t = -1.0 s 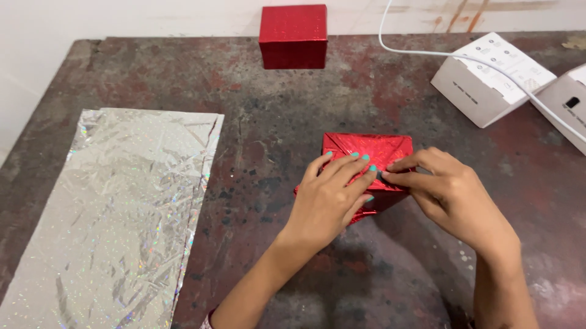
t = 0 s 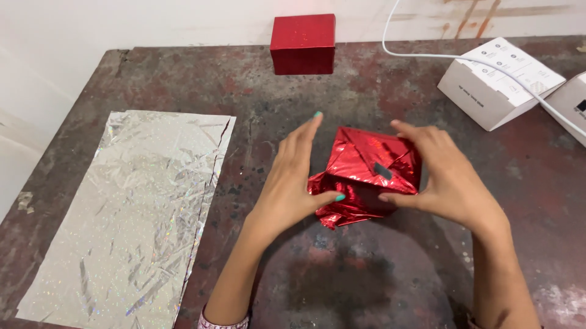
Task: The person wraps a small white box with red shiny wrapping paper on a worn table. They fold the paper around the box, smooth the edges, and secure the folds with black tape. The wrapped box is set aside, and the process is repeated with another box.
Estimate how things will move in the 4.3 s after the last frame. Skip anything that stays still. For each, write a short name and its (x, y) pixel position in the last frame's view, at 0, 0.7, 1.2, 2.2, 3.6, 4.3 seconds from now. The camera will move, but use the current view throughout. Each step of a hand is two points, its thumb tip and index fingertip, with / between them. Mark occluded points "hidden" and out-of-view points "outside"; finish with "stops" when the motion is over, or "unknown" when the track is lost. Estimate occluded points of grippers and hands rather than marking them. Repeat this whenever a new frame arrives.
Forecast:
box partly wrapped in shiny red paper: (368, 175) (361, 107) (371, 128) (369, 158) (341, 169) (344, 180)
left hand: (341, 196)/(318, 114) (354, 176)/(344, 139) (338, 191)/(316, 118) (345, 175)/(345, 149) (381, 111)/(387, 114) (378, 122)/(416, 109)
right hand: (386, 198)/(396, 123) (406, 184)/(426, 113) (394, 192)/(406, 119) (383, 201)/(388, 132) (356, 208)/(398, 115) (365, 217)/(360, 144)

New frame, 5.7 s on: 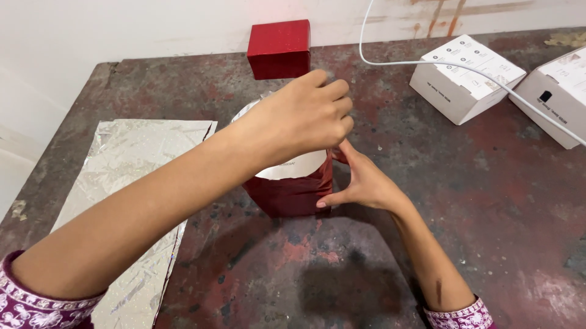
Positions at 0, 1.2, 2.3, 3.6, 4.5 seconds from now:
box partly wrapped in shiny red paper: (291, 174) (297, 169) (294, 173) (295, 162) (291, 160)
left hand: (322, 126)/(323, 123) (272, 160)/(269, 162) (274, 167)/(281, 163) (299, 136)/(289, 148) (285, 164)/(298, 141)
right hand: (319, 207)/(321, 130) (325, 204)/(317, 139) (324, 165)/(308, 148) (318, 153)/(308, 156) (322, 149)/(311, 151)

